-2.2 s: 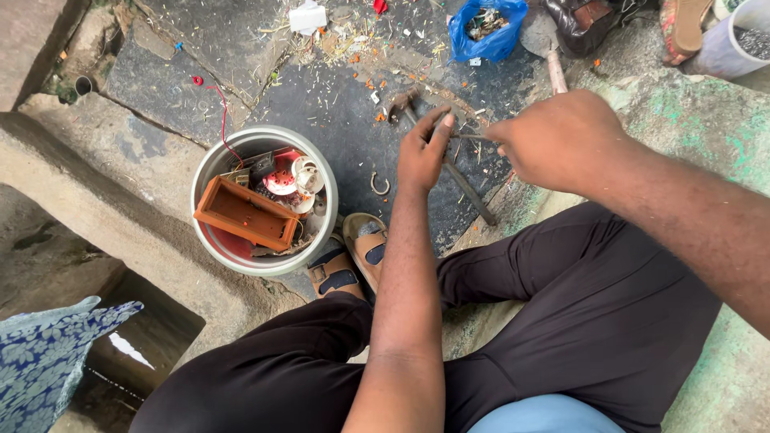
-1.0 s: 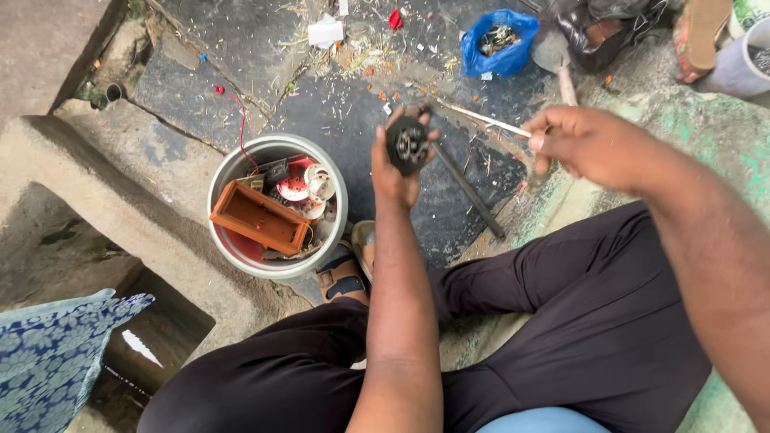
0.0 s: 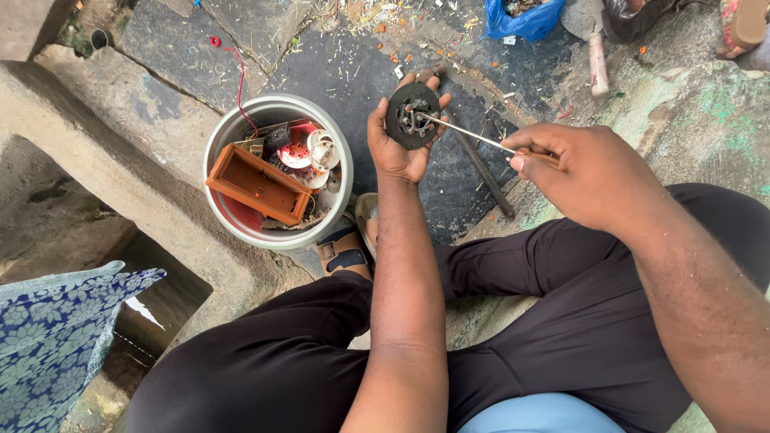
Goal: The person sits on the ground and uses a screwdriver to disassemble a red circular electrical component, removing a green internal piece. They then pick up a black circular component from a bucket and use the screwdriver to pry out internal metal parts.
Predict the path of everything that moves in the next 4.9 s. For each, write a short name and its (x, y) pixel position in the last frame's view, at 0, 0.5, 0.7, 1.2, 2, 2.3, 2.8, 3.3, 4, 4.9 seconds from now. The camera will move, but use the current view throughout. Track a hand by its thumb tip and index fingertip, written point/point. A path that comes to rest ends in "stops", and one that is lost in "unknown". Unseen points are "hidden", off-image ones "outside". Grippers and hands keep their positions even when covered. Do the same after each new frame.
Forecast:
black circular electrical component: (413, 117) (413, 117) (415, 117) (420, 120) (419, 119) (429, 126) (423, 130) (421, 100) stops
flat-head screwdriver: (496, 144) (482, 142) (478, 141) (478, 145) (484, 142) (487, 141) (471, 143) (497, 128) (498, 141) (480, 144)
left hand: (382, 101)/(413, 75) (383, 104)/(413, 76) (385, 103)/(416, 77) (396, 104)/(419, 76) (401, 102)/(424, 89) (415, 104)/(434, 91) (407, 106)/(427, 97) (387, 79)/(418, 53) (366, 88)/(397, 53) (372, 89)/(403, 54)
right hand: (520, 168)/(514, 150) (499, 161)/(495, 147) (494, 159)/(488, 145) (493, 162)/(504, 160) (494, 158)/(496, 156) (498, 156)/(500, 152) (511, 170)/(503, 158) (534, 168)/(527, 126) (529, 173)/(538, 153) (508, 170)/(527, 165)

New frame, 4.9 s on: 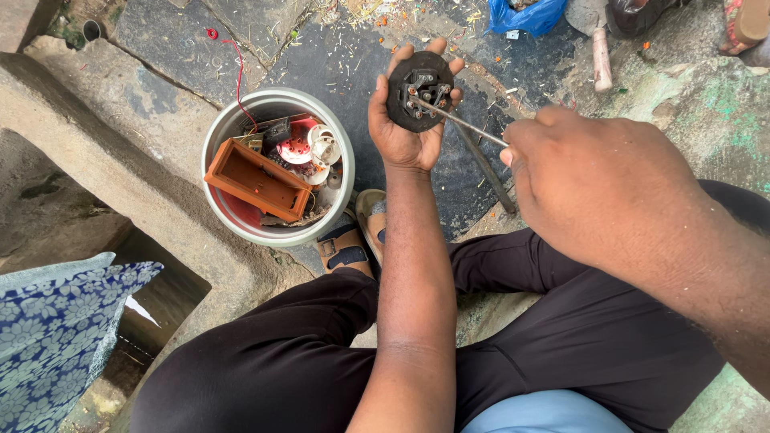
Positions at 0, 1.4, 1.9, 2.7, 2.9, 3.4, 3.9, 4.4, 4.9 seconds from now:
black circular electrical component: (420, 91) (425, 93) (429, 103) (420, 114) (433, 129) (426, 130) (420, 143) (416, 147) (410, 113)
flat-head screwdriver: (491, 137) (476, 123) (483, 115) (473, 123) (495, 131) (479, 131) (466, 140) (496, 129) (548, 86)
left hand: (377, 80)/(408, 44) (389, 79)/(419, 48) (404, 80)/(432, 58) (401, 98)/(427, 82) (410, 105)/(434, 92) (407, 112)/(428, 100) (401, 121)/(422, 109) (395, 121)/(418, 110) (377, 95)/(404, 69)
right hand: (520, 164)/(538, 158) (529, 166)/(522, 136) (524, 152)/(525, 144) (510, 155)/(515, 151) (510, 143)/(508, 139) (507, 159)/(500, 151) (500, 158)/(501, 154) (489, 168)/(484, 150) (540, 103)/(537, 84)

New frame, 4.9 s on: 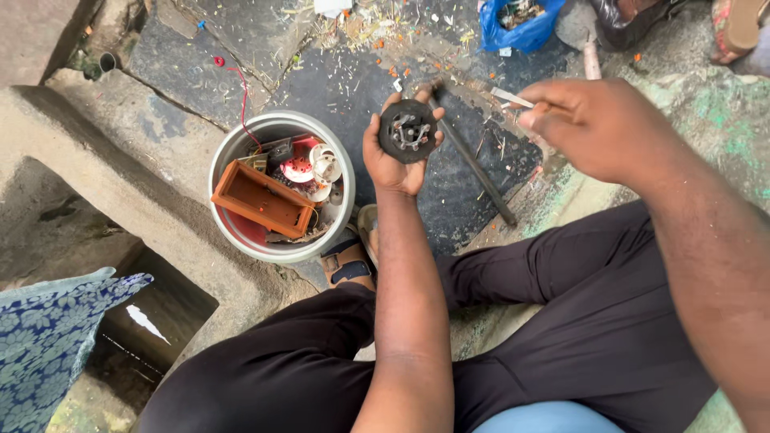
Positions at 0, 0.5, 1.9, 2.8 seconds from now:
black circular electrical component: (407, 131) (395, 123) (387, 117) (377, 109)
flat-head screwdriver: (535, 106) (487, 126) (478, 143) (458, 141)
left hand: (374, 115)/(400, 90) (355, 114)/(378, 84) (345, 117)/(360, 82) (333, 109)/(349, 76)
right hand: (528, 121)/(525, 104) (495, 143)/(508, 142) (492, 155)/(512, 157) (469, 153)/(482, 157)

